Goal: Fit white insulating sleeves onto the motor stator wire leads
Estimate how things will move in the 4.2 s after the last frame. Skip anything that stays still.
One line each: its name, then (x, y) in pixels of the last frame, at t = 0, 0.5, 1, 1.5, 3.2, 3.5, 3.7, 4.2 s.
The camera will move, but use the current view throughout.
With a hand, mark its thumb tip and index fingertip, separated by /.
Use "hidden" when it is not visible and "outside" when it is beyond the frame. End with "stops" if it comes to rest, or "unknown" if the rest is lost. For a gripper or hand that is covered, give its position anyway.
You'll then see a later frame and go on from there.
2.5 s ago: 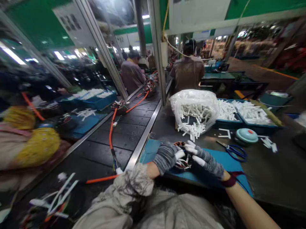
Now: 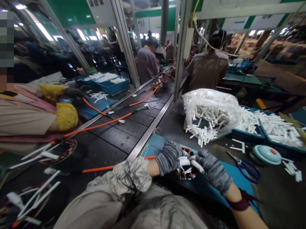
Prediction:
copper-wound stator with orange cable: (185, 164) (188, 165) (188, 167) (183, 156) (181, 153) stops
white insulating sleeve: hidden hidden hidden (203, 139) (194, 157) (201, 159) (202, 152) (203, 152)
left hand: (192, 162)/(186, 158) (189, 171)/(181, 162) (196, 173)/(192, 158) (192, 172)/(189, 144) (179, 164)/(185, 155) (180, 163)/(184, 154) (184, 162)/(187, 153) (185, 164)/(192, 158)

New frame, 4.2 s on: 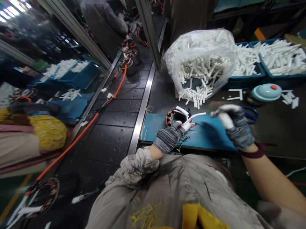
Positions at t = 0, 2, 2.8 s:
white insulating sleeve: (214, 114) hidden (190, 129)

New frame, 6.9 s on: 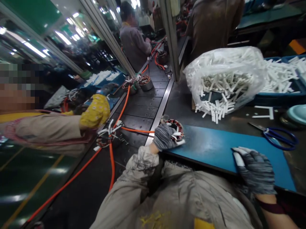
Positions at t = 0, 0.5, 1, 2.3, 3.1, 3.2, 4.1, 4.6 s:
copper-wound stator with orange cable: (173, 132) (197, 138) (197, 141) (198, 143) (194, 139) (192, 136) (191, 135) (192, 134)
white insulating sleeve: hidden hidden hidden hidden hidden hidden (223, 140) (206, 134)
left hand: (185, 140)/(176, 136) (204, 146)/(205, 137) (194, 138)/(193, 135) unknown
right hand: (236, 154)/(234, 148) (217, 148)/(209, 139) (202, 136)/(196, 132) (209, 142)/(207, 138) (209, 125)/(204, 123) (215, 119)/(214, 117) (228, 141)/(226, 138) (210, 138)/(205, 133)

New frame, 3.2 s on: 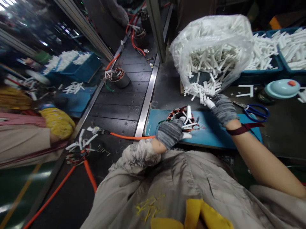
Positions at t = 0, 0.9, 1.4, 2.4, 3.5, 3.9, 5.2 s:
copper-wound stator with orange cable: (182, 122) (183, 118) (183, 116) (186, 117) (186, 119) (186, 119) (120, 126)
white insulating sleeve: hidden (211, 121) (195, 117) (195, 117) (203, 119) (203, 118) hidden
white insulating sleeve: hidden hidden hidden hidden (208, 126) (196, 129) hidden
left hand: (189, 135)/(184, 119) (179, 132)/(185, 125) (181, 132)/(188, 122) (183, 129)/(185, 119) (183, 131)/(188, 125) (182, 131)/(188, 126) (133, 125)/(123, 125)
right hand: (203, 102)/(202, 100) (215, 122)/(213, 119) (199, 121)/(194, 116) (198, 114)/(193, 114) (211, 125)/(209, 126) (196, 130)/(190, 130) (215, 129)/(212, 128)

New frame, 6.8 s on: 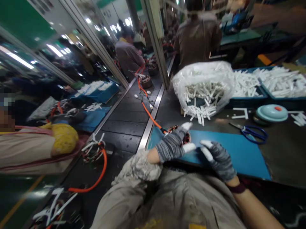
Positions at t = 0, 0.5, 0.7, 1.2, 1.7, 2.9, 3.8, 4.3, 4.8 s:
white insulating sleeve: hidden hidden hidden hidden hidden hidden (190, 140) (198, 138) (203, 137)
left hand: (193, 142)/(191, 123) (183, 139)/(183, 135) (182, 137)/(180, 131) (179, 140)/(181, 138) (182, 137)/(181, 132) (190, 154)/(183, 139) (176, 150)/(183, 144) (178, 145)/(186, 139) (181, 150)/(186, 138)
right hand: (204, 147)/(199, 142) (191, 147)/(183, 135) (186, 136)/(180, 132) (181, 137)/(179, 137) (185, 135)/(182, 133) (200, 127)/(201, 127) (196, 139)/(194, 137) (197, 137)/(198, 141) unknown

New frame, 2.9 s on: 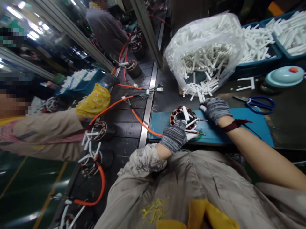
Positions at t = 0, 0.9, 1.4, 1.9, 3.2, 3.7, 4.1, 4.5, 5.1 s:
white insulating sleeve: hidden (191, 122) (200, 119) (205, 117) (201, 109) stops
white insulating sleeve: hidden hidden hidden hidden hidden (217, 114) (212, 121) (201, 128) (198, 128)
left hand: (192, 136)/(184, 121) (178, 134)/(184, 127) (180, 129)/(187, 122) (183, 133)/(187, 120) (187, 129)/(190, 122) (188, 129)/(191, 123) (188, 129)/(191, 123) (187, 129)/(191, 122) (185, 131)/(188, 122)
right hand: (200, 107)/(201, 106) (198, 121)/(195, 118) (199, 118)/(200, 122) unknown

